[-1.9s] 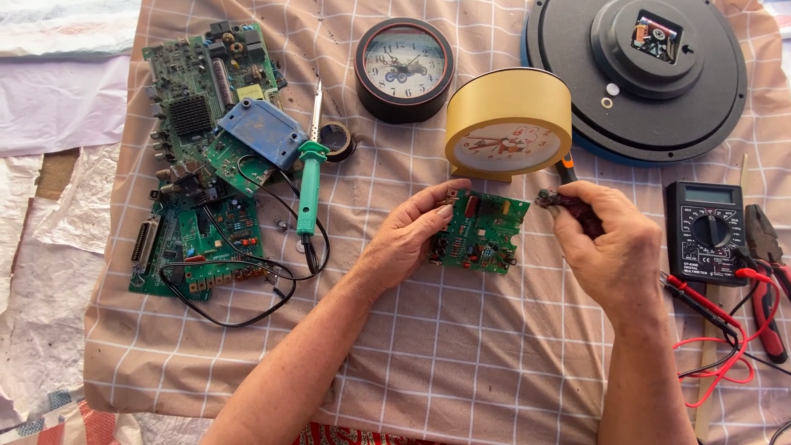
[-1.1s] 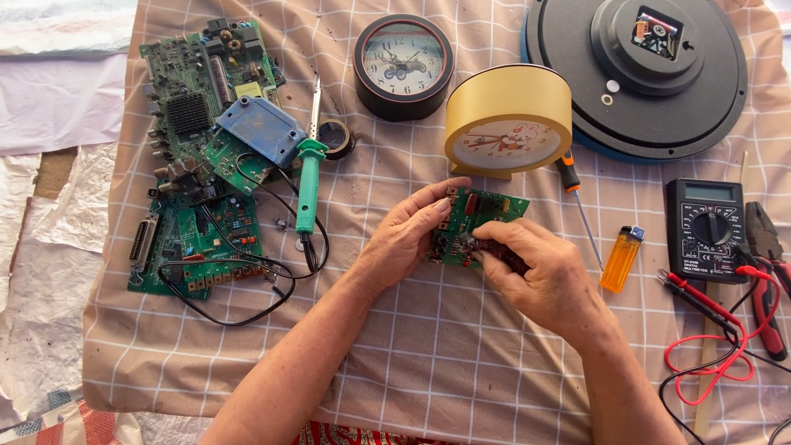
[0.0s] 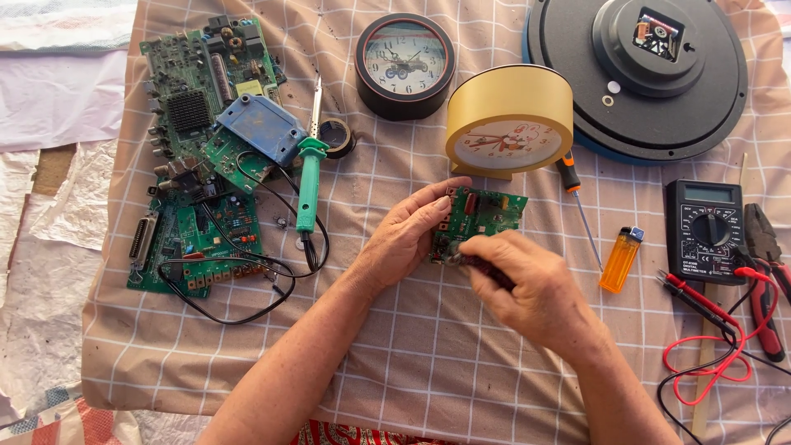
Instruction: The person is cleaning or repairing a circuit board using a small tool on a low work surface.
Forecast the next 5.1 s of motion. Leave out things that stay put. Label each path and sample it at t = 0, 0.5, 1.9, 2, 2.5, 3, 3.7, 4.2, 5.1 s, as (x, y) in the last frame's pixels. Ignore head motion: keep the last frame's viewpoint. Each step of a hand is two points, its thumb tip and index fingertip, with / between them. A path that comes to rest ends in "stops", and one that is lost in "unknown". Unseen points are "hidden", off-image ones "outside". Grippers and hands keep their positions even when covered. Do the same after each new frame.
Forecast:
dark maroon rag: (486, 268) (502, 258) (530, 242) (545, 230) (562, 219) (559, 221) (575, 204) (539, 218) (523, 228)
right hand: (475, 267)/(460, 249) (489, 263)/(476, 239) (518, 251)/(508, 226) (533, 235)/(524, 215) (553, 228)/(550, 197) (543, 229)/(540, 203) (555, 204)/(562, 185) (519, 219)/(523, 196) (510, 225)/(505, 203)

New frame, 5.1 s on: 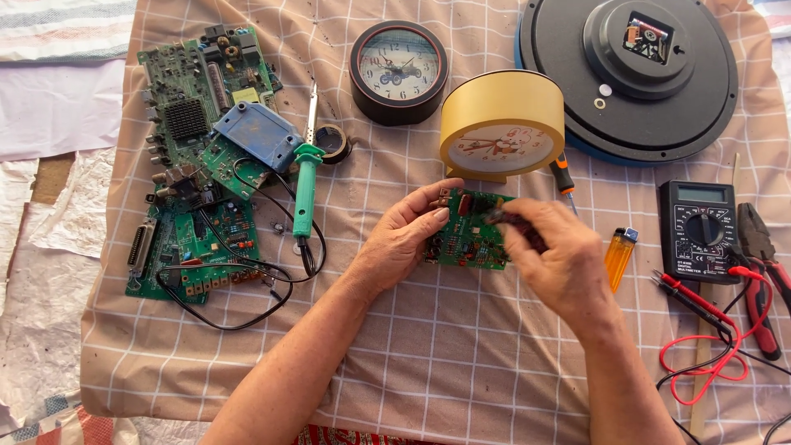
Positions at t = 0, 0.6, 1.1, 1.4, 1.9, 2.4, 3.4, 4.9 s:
dark maroon rag: (520, 229) (503, 237) (487, 254) (501, 239) (485, 256) (483, 255) (497, 244) (534, 232)
right hand: (507, 226)/(502, 205) (490, 237)/(485, 213) (475, 254)/(465, 232) (483, 242)/(480, 216) (472, 257)/(460, 235) (467, 258)/(459, 234) (477, 243)/(474, 219) (514, 234)/(509, 211)

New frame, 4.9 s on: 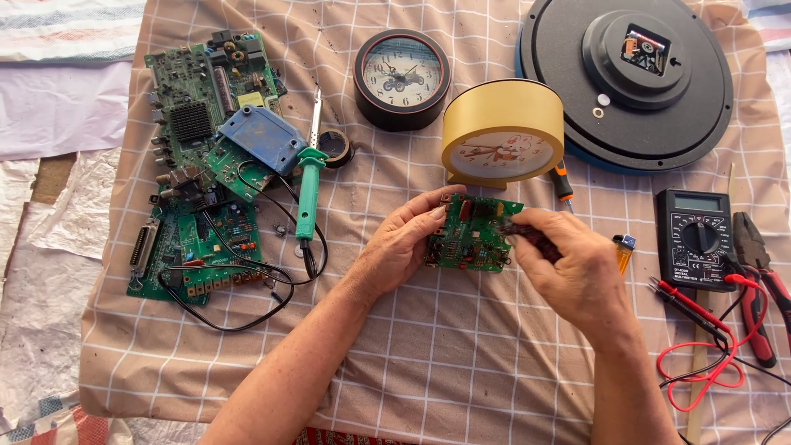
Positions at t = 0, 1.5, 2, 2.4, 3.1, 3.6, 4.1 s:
dark maroon rag: (535, 239) (551, 226) (553, 229) (539, 239) (537, 236) (528, 236) (557, 237)
right hand: (515, 241)/(511, 218) (532, 228)/(532, 206) (531, 233)/(532, 210) (522, 241)/(517, 221) (522, 239)/(516, 215) (506, 238)/(505, 217) (541, 246)/(535, 223)

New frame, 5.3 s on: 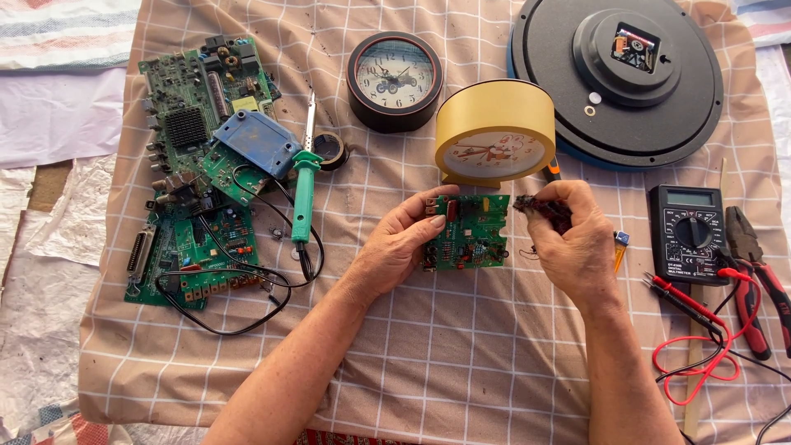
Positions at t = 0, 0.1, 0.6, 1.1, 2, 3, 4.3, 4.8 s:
dark maroon rag: (548, 211) (557, 209) (567, 211) (583, 208) (556, 216) (543, 210) (542, 213) (532, 222)
right hand: (530, 213)/(541, 200) (538, 210)/(550, 196) (543, 206)/(556, 199) (557, 205)/(576, 197) (550, 225)/(546, 198) (527, 212)/(531, 198) (511, 227)/(507, 218) (509, 229)/(502, 219)

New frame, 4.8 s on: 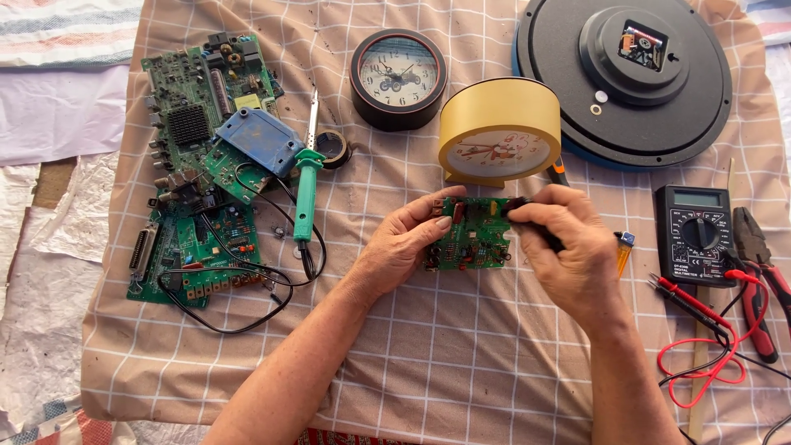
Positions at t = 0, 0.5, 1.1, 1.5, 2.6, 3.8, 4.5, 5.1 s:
small green circuit board: hidden (470, 233) (463, 230) (460, 229) (465, 226) (430, 245) (440, 243) (439, 245)
dark maroon rag: (534, 220) (520, 227) (491, 239) (494, 243) (587, 202) (488, 250) (501, 238) (491, 254)
right hand: (511, 226)/(504, 216) (510, 228)/(501, 218) (478, 243)/(471, 233) (475, 249)/(471, 238) (566, 210)/(575, 191) (462, 257)/(466, 244) (475, 244)/(486, 217) (476, 250)/(472, 233)

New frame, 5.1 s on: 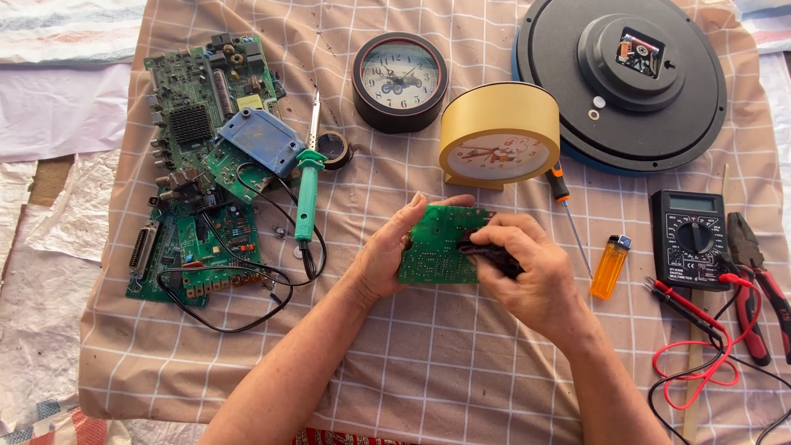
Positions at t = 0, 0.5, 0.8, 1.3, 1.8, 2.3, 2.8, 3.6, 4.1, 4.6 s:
small green circuit board: (441, 245) (442, 245) (442, 246) (444, 246) (447, 246) (448, 246) (462, 256) (464, 256) (459, 263) (459, 263)
dark maroon rag: (493, 255) (503, 240) (499, 244) (507, 234) (573, 214) (584, 206) (586, 198) (532, 209) (516, 238) (533, 256)
left hand: (416, 195)/(465, 194) (414, 196)/(463, 196) (416, 198)/(465, 198) (420, 199)/(468, 198) (428, 203)/(471, 202) (427, 203)/(470, 201) (455, 230)/(468, 201) (463, 234)/(458, 212) (518, 284)/(507, 227) (552, 286)/(530, 230)
right hand: (478, 250)/(475, 233) (488, 238)/(489, 222) (483, 241)/(485, 227) (486, 239)/(506, 196) (559, 219)/(569, 182) (574, 211)/(593, 188) (573, 202)/(595, 181) (540, 201)/(538, 196) (501, 232)/(498, 196) (571, 218)/(504, 203)

